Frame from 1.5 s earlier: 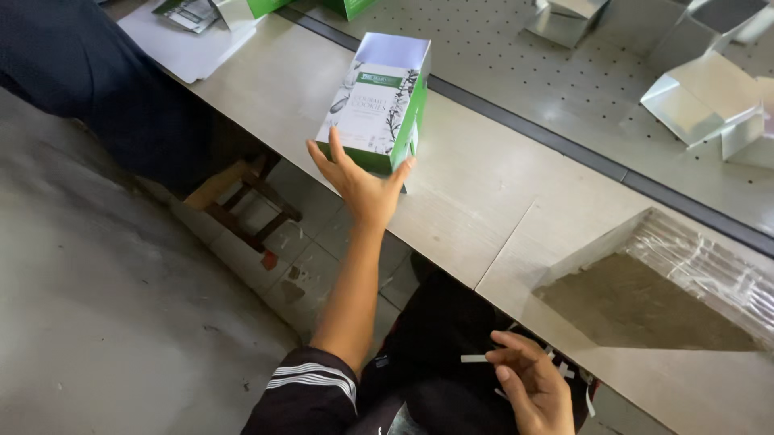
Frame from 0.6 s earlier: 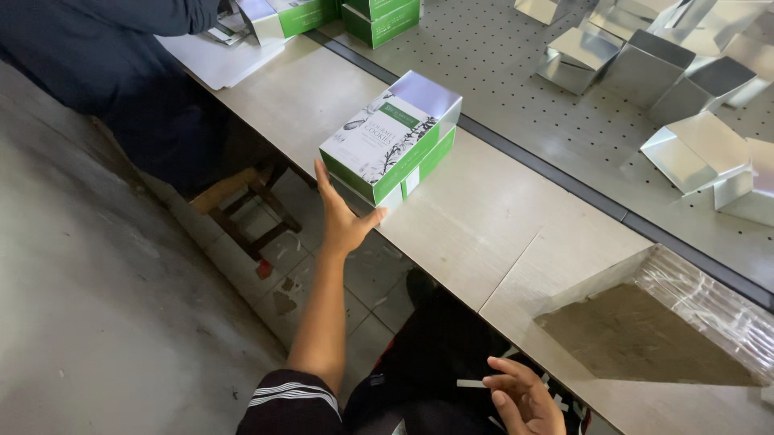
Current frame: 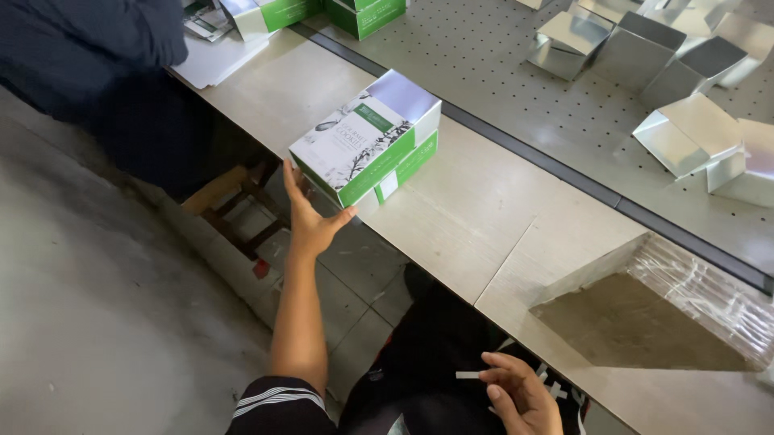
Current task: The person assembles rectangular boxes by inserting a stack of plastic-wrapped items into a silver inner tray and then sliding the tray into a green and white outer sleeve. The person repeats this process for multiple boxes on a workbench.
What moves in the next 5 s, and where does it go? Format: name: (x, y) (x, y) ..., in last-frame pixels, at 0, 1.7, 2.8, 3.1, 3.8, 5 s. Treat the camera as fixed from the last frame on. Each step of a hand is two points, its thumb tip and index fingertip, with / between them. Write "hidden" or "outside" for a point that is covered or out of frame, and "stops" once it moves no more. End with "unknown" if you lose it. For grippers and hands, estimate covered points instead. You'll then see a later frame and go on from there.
tape-wrapped brown cardboard block: (653, 308) (653, 308) (624, 289) (626, 284) (677, 294) (677, 294)
green and white cookie box sleeve: hidden hidden outside outside outside (752, 329)
silver inner tray: (686, 135) (686, 135) (686, 135) (686, 135) (686, 135) (589, 139)
silver inner tray: (745, 163) (745, 163) (745, 163) (745, 163) (745, 163) (658, 185)
left hand: (354, 212)/(287, 168) (470, 247)/(463, 225) (553, 342)/(540, 284) (558, 332)/(548, 285) (620, 224)/(644, 204) (631, 184)/(668, 167)

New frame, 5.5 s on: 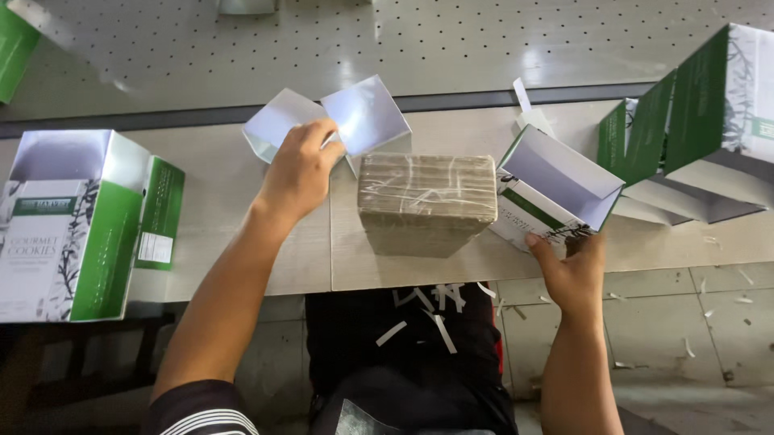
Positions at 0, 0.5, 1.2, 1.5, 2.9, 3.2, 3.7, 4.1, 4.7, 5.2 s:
tape-wrapped brown cardboard block: (426, 199) (432, 218) (443, 128) stops
green and white cookie box sleeve: (554, 193) (592, 230) (454, 247) (446, 243) (439, 266) stops
silver inner tray: (278, 123) (285, 146) (285, 146) (286, 132) (562, 232) (561, 212) (616, 217) (522, 215) (513, 262) (487, 202)
left hand: (331, 157)/(340, 152) (391, 288)/(364, 185) (317, 188)/(272, 174) (312, 176)/(296, 179) (330, 290)/(322, 194) (412, 315)/(363, 221) (338, 293)/(316, 208) (397, 344)/(328, 224) (441, 371)/(365, 192) (437, 276)/(384, 200)
right hand: (528, 248)/(567, 210) (572, 279)/(597, 239) (469, 290)/(472, 260) (464, 289)/(478, 240) (538, 299)/(589, 268) (537, 289)/(567, 283) (685, 240)/(713, 173) (586, 218)/(639, 171) (631, 219)/(633, 147) (497, 261)/(539, 161)

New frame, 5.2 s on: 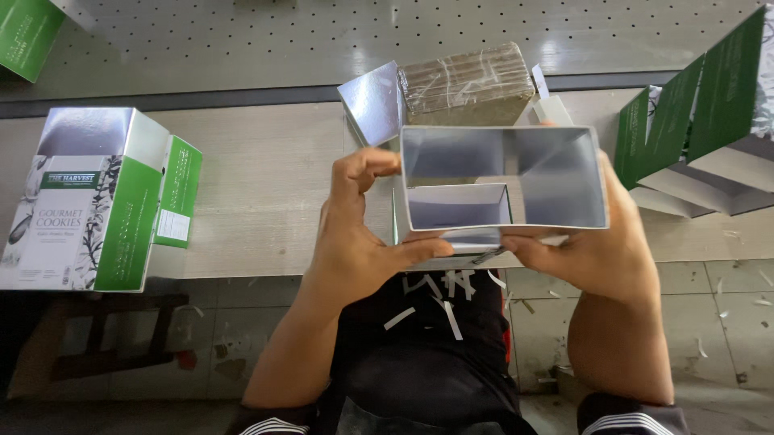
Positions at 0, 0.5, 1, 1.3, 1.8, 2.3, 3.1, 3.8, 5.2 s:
tape-wrapped brown cardboard block: (466, 89) (466, 89) (466, 89) (466, 89) (466, 89) (466, 89) (455, 123) (430, 211) (419, 248)
green and white cookie box sleeve: (457, 224) (448, 231) (459, 231) (462, 232) (470, 241) (560, 258) outside (738, 145) (602, 76)
silver inner tray: (502, 179) (482, 213) (482, 268) (474, 274) (463, 223) (445, 210) (676, 140) (580, 164) (412, 180)
left hand: (449, 254)/(398, 177) (429, 255)/(395, 240) (418, 256)/(395, 274) (418, 265)/(413, 268) (446, 289)/(406, 245) (475, 299)/(461, 264) (443, 181)/(400, 113) (413, 258)/(390, 177) (391, 273)/(346, 164)
right hand: (508, 243)/(556, 142) (489, 254)/(524, 161) (496, 280)/(515, 214) (501, 269)/(503, 226) (485, 289)/(507, 192) (473, 344)/(435, 286) (716, 305)/(771, 234) outside (683, 131)/(724, 89)

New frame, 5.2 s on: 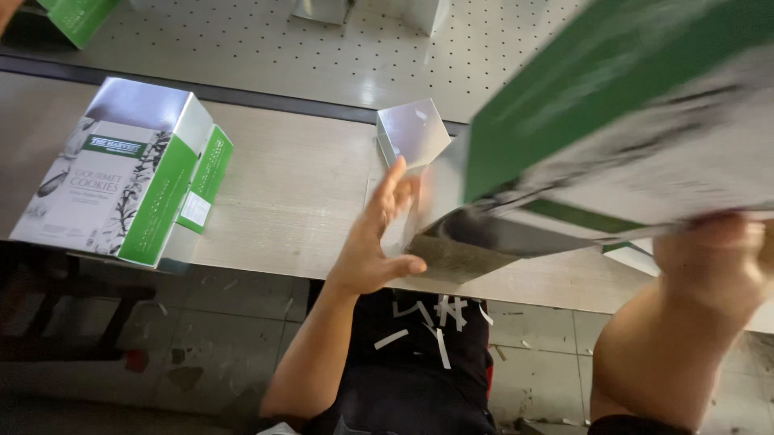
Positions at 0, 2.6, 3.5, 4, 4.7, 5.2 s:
green and white cookie box sleeve: (629, 139) (399, 210) (452, 212) (461, 203) (469, 207) (462, 215)
left hand: (431, 275)/(402, 172) (427, 269)/(428, 253) (434, 274)/(421, 226) (407, 239)/(438, 237) (438, 271)/(417, 211) (446, 292)/(412, 200)
right hand: (689, 193)/(722, 166) (410, 239)/(425, 131) (480, 356)/(479, 316) (407, 260)/(432, 137) (396, 263)/(436, 141) (442, 280)/(493, 239)

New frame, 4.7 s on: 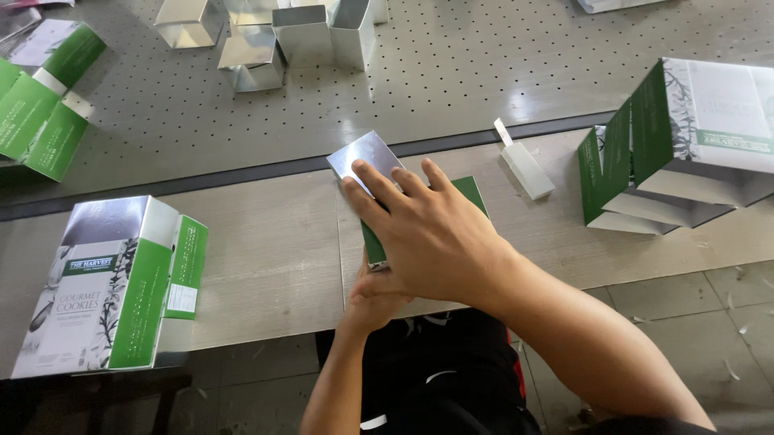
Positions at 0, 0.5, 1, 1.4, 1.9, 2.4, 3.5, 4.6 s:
green and white cookie box sleeve: (421, 227) (429, 232) (423, 224) (436, 219) (436, 221) (435, 221) (126, 221) (310, 267)
silver inner tray: hidden hidden hidden hidden hidden hidden (345, 254) (396, 331)
left hand: (422, 292)/(385, 241) (430, 313)/(376, 233) (418, 296)/(392, 247) (416, 291)/(403, 235) (418, 290)/(400, 243) (420, 284)/(396, 235) (182, 320)/(199, 232) (304, 335)/(304, 308)
right hand: (351, 306)/(349, 185) (430, 300)/(467, 246) (421, 286)/(459, 251) (444, 290)/(432, 260) (449, 280)/(440, 250) (451, 277)/(439, 239) (428, 379)/(418, 328) (357, 356)/(330, 339)

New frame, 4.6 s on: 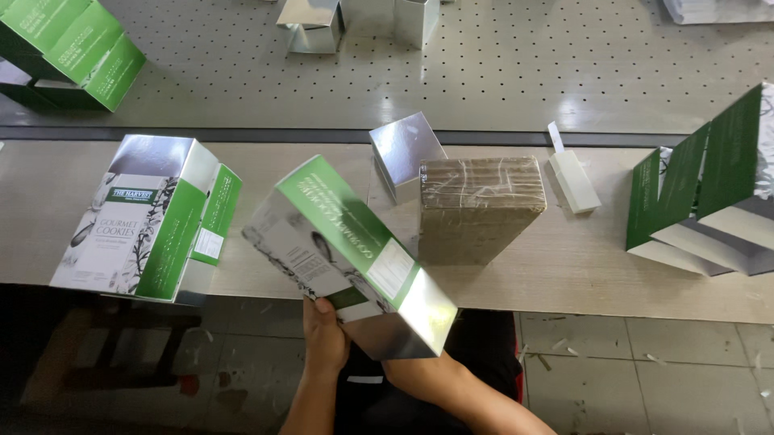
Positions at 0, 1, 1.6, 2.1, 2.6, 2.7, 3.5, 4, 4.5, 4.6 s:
green and white cookie box sleeve: (333, 239) (307, 266) (185, 166) (76, 172) (98, 181) stops
silver inner tray: (405, 319) (407, 287) (192, 304) (63, 245) (63, 271) (63, 271) (63, 271) hidden hidden hidden
silver inner tray: outside outside outside outside outside outside outside outside (381, 36) (396, 67)
silver inner tray: (415, 22) (415, 22) (415, 22) (415, 22) (415, 22) (415, 22) (415, 22) (415, 22) (439, 33) (470, 68)
left hand: (317, 304)/(320, 278) (224, 329)/(202, 299) (73, 272)/(96, 239) (104, 244)/(19, 206) (432, 284)/(400, 209) (422, 281)/(401, 205) (395, 147)/(375, 119) (426, 40)/outside (430, 42)/(426, 40) (444, 70)/(448, 53)
right hand: (367, 336)/(343, 313) (384, 350)/(379, 373) (361, 405)/(343, 379) (367, 401)/(349, 378) (509, 283)/(540, 252) (497, 278)/(527, 244) (510, 188)/(504, 180) (508, 201)/(504, 201) (515, 214)/(512, 213) (515, 211)/(512, 210)

